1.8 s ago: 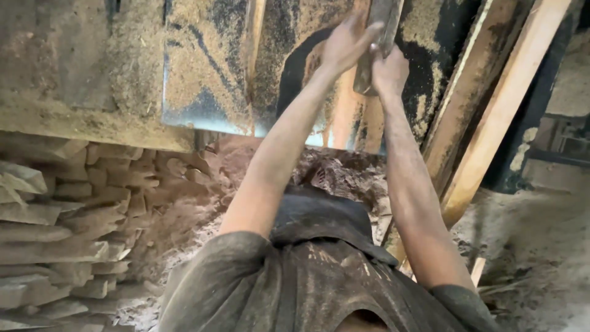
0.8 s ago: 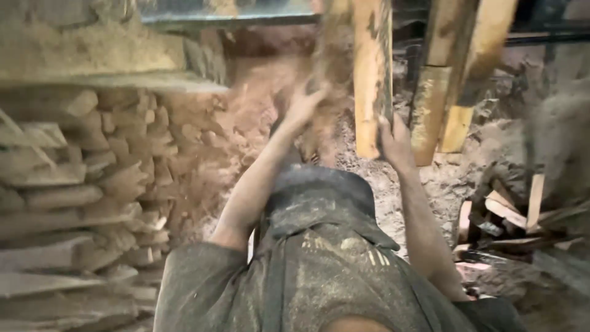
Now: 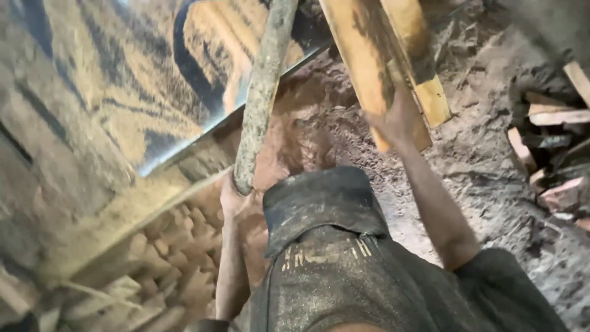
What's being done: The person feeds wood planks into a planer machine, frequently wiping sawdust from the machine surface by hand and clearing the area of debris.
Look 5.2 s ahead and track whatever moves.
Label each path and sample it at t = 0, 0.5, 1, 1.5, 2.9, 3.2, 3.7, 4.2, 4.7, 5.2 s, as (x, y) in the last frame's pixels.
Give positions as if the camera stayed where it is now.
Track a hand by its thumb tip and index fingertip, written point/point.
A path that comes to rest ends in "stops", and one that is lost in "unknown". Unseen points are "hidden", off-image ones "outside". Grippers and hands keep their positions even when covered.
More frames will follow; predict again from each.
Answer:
yellow plank with dark patches: (360, 63) (296, 24) (296, 24) (296, 24) (296, 24) (296, 24) hidden hidden hidden hidden
grey bark-covered wood strip: (264, 92) (380, 80) hidden hidden hidden hidden hidden hidden hidden hidden
pale yellow plank: hidden hidden hidden outside (198, 79) (234, 90) (337, 12) outside stops
thin yellow wood strip: hidden hidden hidden outside (170, 93) (174, 125) (202, 66) outside hidden hidden
left hand: (254, 186)/(236, 164) (320, 147)/(298, 95) (168, 106)/(157, 102) (149, 76)/(151, 89) (212, 116)/(197, 116) (201, 159)/(195, 149) (221, 148)/(216, 148) (308, 59)/(295, 56) (268, 30)/(253, 14) (190, 10)/(193, 24)
right hand: (364, 114)/(393, 82) (360, 102)/(360, 92) (416, 6)/outside outside (215, 136)/(217, 115) (256, 133)/(265, 102) (335, 49)/(363, 4) (345, 34)/(355, 2) (554, 6)/(566, 2) outside

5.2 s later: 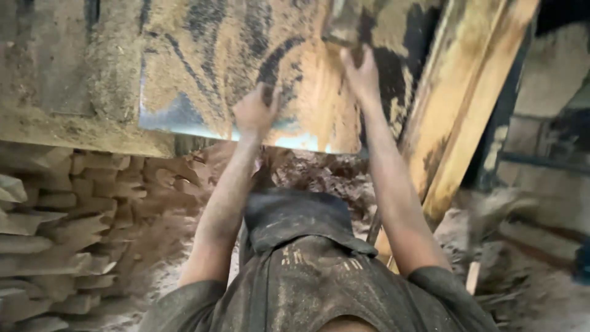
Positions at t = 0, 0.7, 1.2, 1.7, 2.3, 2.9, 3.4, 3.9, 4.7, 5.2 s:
orange-brown plank: (352, 18) outside (334, 15) (327, 74) (291, 180) (390, 234) (429, 143) stops
brown wood slab with bark: (338, 20) (333, 10) (318, 35) (309, 81) (283, 165) (267, 166) (382, 189) outside hidden hidden
rough bark-edged plank: hidden hidden hidden hidden hidden hidden hidden hidden (364, 105) (358, 72)
left hand: (279, 89)/(270, 93) (275, 80)/(269, 87) (274, 82)/(266, 90) (293, 91)/(284, 90) (284, 203)/(272, 176) (231, 252)/(221, 244) (302, 234)/(299, 221) (342, 265)/(357, 246) (290, 130)/(280, 121) (303, 106)/(295, 109)
right hand: (345, 54)/(355, 47) (333, 6)/outside (321, 35)/(339, 13) (314, 97)/(336, 74) (282, 223)/(303, 199) (352, 257)/(373, 243) (359, 258)/(368, 239) outside (378, 151)/(386, 136) (351, 95)/(357, 91)

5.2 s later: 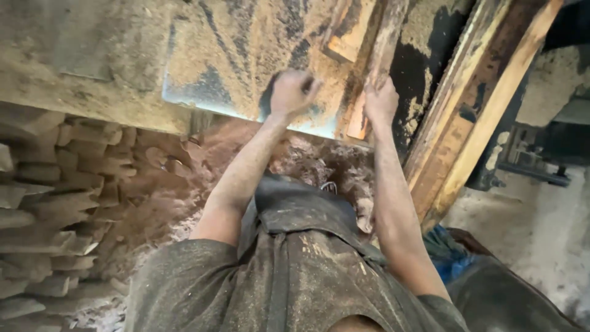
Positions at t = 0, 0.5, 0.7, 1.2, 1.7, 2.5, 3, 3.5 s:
rough bark-edged plank: (381, 60) (397, 51) (387, 65) (377, 69) (342, 121) (421, 119) (497, 104) (497, 104)
pale wood offcut: (348, 30) (348, 30) (348, 30) (348, 30) (348, 30) (348, 30) outside outside
left hand: (322, 82)/(312, 85) (401, 88)/(386, 64) (397, 84)/(380, 55) (386, 82)/(368, 49) (351, 157)/(339, 123) (396, 80)/(400, 54) outside (378, 45)/outside
right hand: (369, 83)/(375, 80) (374, 98)/(382, 96) (374, 98)/(383, 97) (365, 98)/(374, 93) (329, 169)/(339, 160) (400, 152)/(436, 137) (413, 116)/(411, 109) (384, 110)/(393, 104)

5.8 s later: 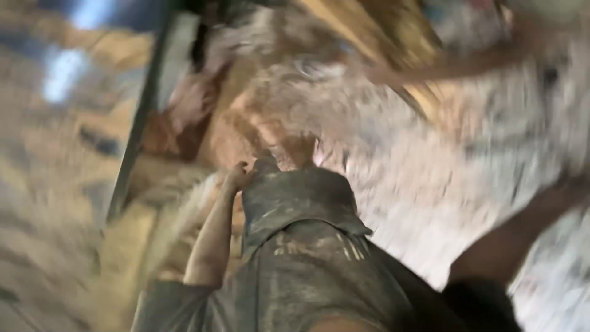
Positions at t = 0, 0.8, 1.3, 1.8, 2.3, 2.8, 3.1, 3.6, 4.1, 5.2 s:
dark flat scraper strip: hidden hidden outside outside (155, 49) outside (142, 10) outside outside outside
left hand: (261, 167)/(249, 158) (240, 132)/(237, 136) (250, 134)/(251, 140) (253, 120)/(258, 125) (231, 127)/(238, 125) (251, 118)/(256, 124) (247, 127)/(250, 130) (257, 132)/(259, 138) (265, 142)/(264, 144) (266, 134)/(265, 137)
right hand: (544, 137)/(560, 130) (341, 27)/(344, 21) outside outside (198, 22)/(181, 20) outside outside outside outside outside

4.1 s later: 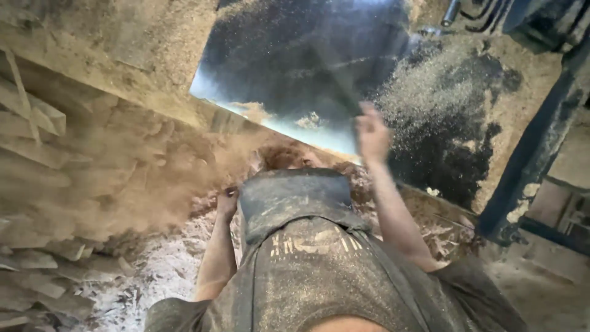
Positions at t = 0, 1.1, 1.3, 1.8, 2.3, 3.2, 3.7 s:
dark flat scraper strip: (339, 78) (444, 79) (438, 56) (297, 13) (269, 75) hidden hidden
left hand: (241, 184)/(239, 181) (249, 180)/(246, 177) (248, 180)/(246, 181) (259, 180)/(255, 182) (250, 160)/(252, 166) (257, 153)/(253, 155) (247, 156)/(243, 155)
right hand: (364, 119)/(369, 104) (437, 96)/(447, 92) (434, 75)/(445, 65) (339, 33)/(338, 15) (312, 84)/(302, 71) (499, 122)/(522, 111) (413, 82)/(434, 73)

